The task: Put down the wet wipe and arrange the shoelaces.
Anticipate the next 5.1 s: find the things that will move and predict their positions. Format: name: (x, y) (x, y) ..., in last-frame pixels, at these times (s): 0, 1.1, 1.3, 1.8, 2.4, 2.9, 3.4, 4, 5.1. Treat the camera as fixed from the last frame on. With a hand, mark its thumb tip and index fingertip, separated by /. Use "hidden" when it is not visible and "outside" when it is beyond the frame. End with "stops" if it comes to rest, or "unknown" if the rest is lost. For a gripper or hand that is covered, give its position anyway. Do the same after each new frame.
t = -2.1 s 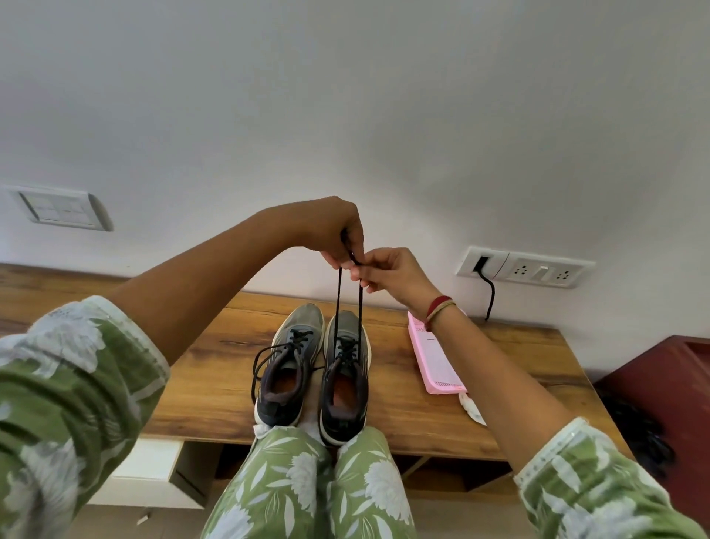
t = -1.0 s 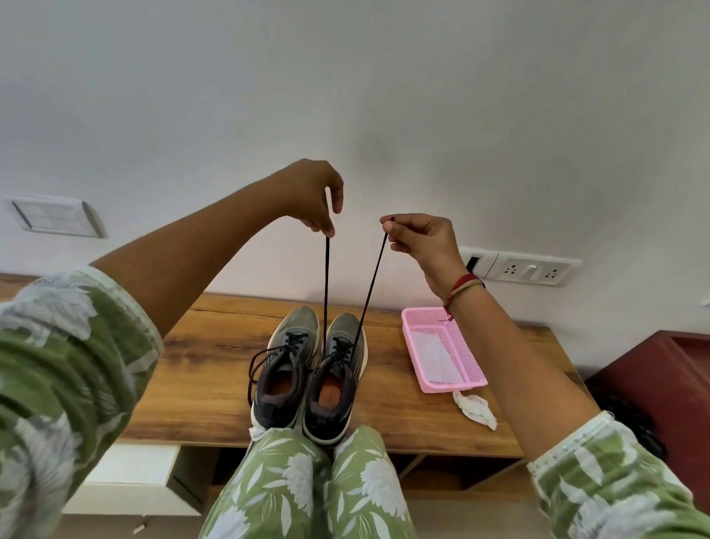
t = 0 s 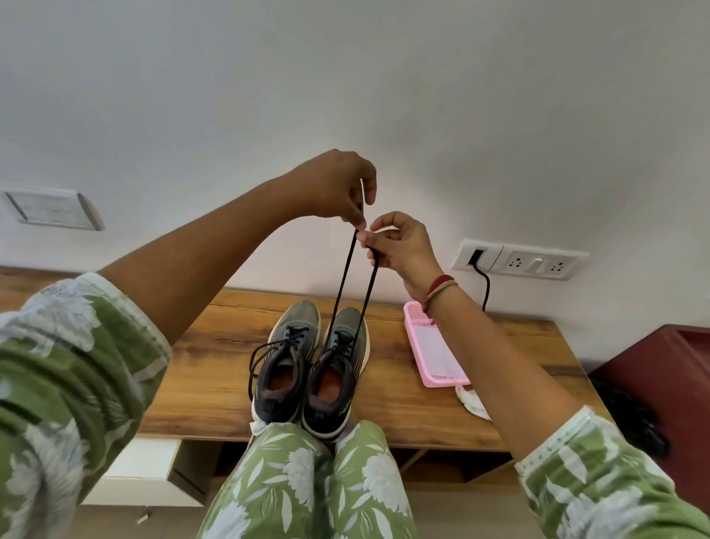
black shoelace: (366, 300) (367, 299) (370, 297) (374, 304) (371, 296) (361, 294) (346, 286) (344, 329) (341, 354)
left hand: (365, 228)/(367, 204) (369, 228)/(369, 213) (361, 218)/(363, 245) (350, 269)/(364, 273) (371, 246)/(378, 249) (362, 255)/(363, 259) (308, 262)/(309, 269) (332, 309)/(321, 298) (288, 339)/(284, 337)
right hand: (359, 235)/(367, 230) (360, 240)/(366, 225) (370, 239)/(374, 224) (367, 260)/(360, 251) (381, 241)/(375, 236) (366, 254)/(370, 243) (389, 276)/(395, 263) (367, 318)/(366, 314) (397, 354)/(395, 358)

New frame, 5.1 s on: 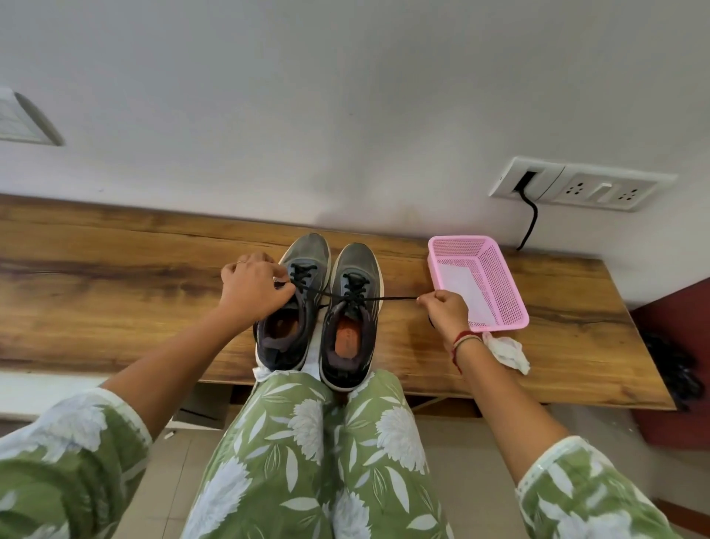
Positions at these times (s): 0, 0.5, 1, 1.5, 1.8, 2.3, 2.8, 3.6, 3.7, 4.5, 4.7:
left hand: (291, 281)/(287, 278) (338, 293)/(346, 290) (336, 294)/(339, 292) (332, 296)/(328, 296) (343, 273)/(338, 294) (349, 273)/(357, 278) (346, 288)/(352, 279) (362, 297)/(347, 280) (358, 296)/(346, 279) (357, 300)/(348, 294) (357, 298)/(348, 292)
right hand: (419, 298)/(416, 303) (360, 311)/(360, 300) (376, 311)/(371, 305) (379, 307)/(385, 315) (379, 284)/(376, 294) (374, 271)/(367, 273) (364, 286)/(359, 271) (364, 295)/(357, 287) (360, 290)/(353, 284) (362, 300)/(358, 295) (363, 294)/(359, 293)

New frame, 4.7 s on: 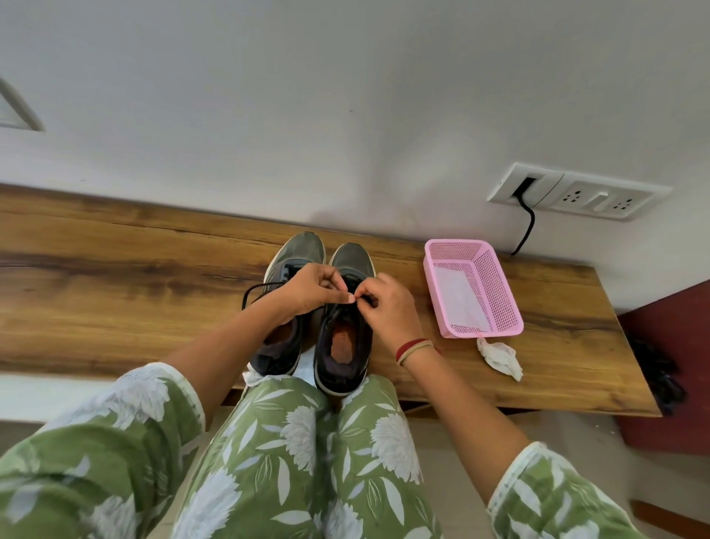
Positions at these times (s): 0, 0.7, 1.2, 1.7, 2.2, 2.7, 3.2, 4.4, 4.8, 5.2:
grey and black sneaker: (345, 320) (345, 320) (345, 320) (345, 320) (345, 320) (345, 320) (349, 316) (396, 311) (401, 311) (392, 320)
black shoelace: (352, 295) (352, 291) (354, 292) (349, 301) (349, 303) (399, 300) stops
left hand: (353, 301)/(344, 295) (344, 291)/(357, 287) (343, 291)/(347, 288) (329, 290)/(331, 290) (318, 285)/(323, 285) (331, 301)/(333, 277) (329, 312)/(329, 289) (387, 314)/(381, 296) (390, 316)/(383, 283) (270, 307)/(251, 292)
right hand: (359, 298)/(356, 297) (359, 293)/(361, 286) (358, 293)/(362, 288) (375, 304)/(382, 302) (375, 307)/(382, 310) (354, 327)/(375, 294) (370, 328)/(377, 309) (411, 321)/(418, 312) (411, 316)/(426, 312) (342, 315)/(342, 303)

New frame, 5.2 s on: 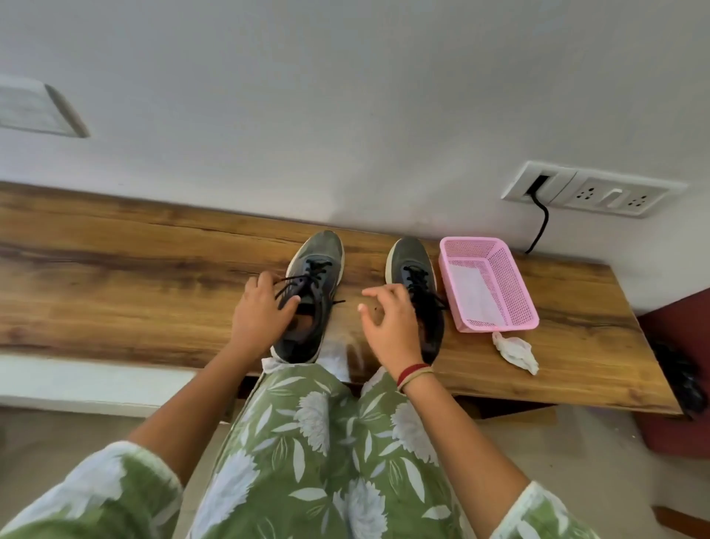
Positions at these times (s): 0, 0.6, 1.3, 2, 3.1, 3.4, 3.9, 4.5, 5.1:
grey and black sneaker: (308, 296) (321, 299) (329, 303) (333, 310) stops
black shoelace: (304, 279) (304, 279) (325, 289) (327, 284) (320, 266) (321, 264) (338, 255) (349, 231) (332, 255)
left hand: (293, 298)/(275, 284) (310, 322)/(306, 302) (324, 306)/(312, 302) (320, 273)/(304, 292) (334, 225)/(313, 243) (331, 224)/(310, 244) (337, 228)/(332, 247) (359, 219)/(350, 237) (356, 219)/(343, 235)
right hand: (362, 305)/(362, 294) (334, 323)/(340, 296) (334, 300)/(348, 284) (345, 294)/(341, 277) (329, 264)/(318, 259) (336, 263)/(321, 249) (356, 206)/(338, 194) (394, 179)/(386, 147) (330, 297)/(329, 297)

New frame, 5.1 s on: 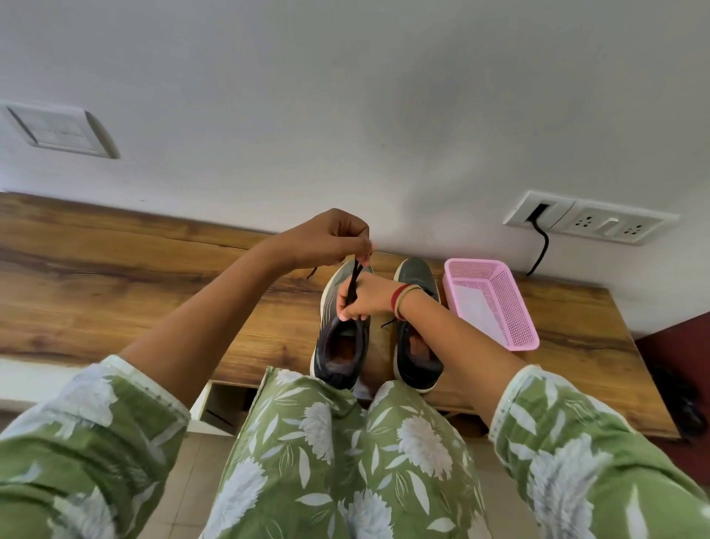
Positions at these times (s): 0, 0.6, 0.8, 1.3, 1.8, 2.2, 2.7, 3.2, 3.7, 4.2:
black shoelace: (354, 280) (369, 252) (369, 246) (365, 230) (358, 222) (357, 217) (366, 217) (374, 221) (369, 217) (363, 216)
left hand: (372, 245)/(361, 259) (375, 229)/(358, 246) (375, 210)/(354, 229) (391, 160)/(364, 177) (374, 151)/(358, 155) (379, 141)/(362, 146) (392, 127)/(388, 130) (413, 137)/(413, 133) (397, 122)/(397, 111) (394, 99)/(392, 96)
right hand: (342, 314)/(342, 315) (354, 259)/(353, 265) (360, 236)/(354, 246) (397, 164)/(380, 172) (393, 164)/(406, 140) (423, 144)/(403, 144) (420, 137)/(415, 129) (416, 130)/(417, 127) (422, 124)/(418, 117) (431, 108)/(440, 102)

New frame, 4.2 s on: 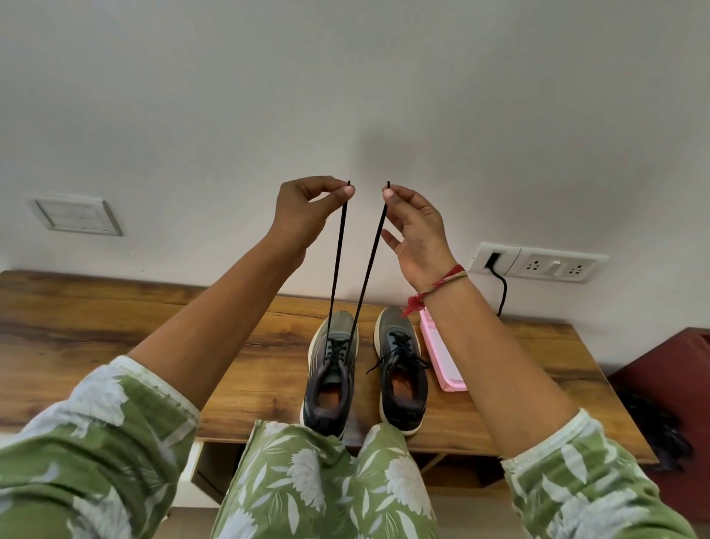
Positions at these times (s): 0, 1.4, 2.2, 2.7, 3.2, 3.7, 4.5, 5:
black shoelace: (336, 272) (343, 272) (334, 271) (338, 270) (343, 260) (336, 289) (318, 310) (321, 322)
left hand: (353, 187)/(351, 186) (347, 197)/(361, 234) (341, 242)/(350, 252) (349, 245)/(354, 245) (315, 232)/(317, 238) (326, 259)/(314, 257) (284, 292)/(272, 297) (293, 313)/(289, 315)
right hand: (380, 192)/(386, 188) (358, 217)/(354, 220) (361, 242)/(358, 240) (357, 245)/(359, 240) (375, 239)/(379, 238) (369, 263)/(372, 264) (367, 299)/(370, 303) (394, 306)/(379, 305)

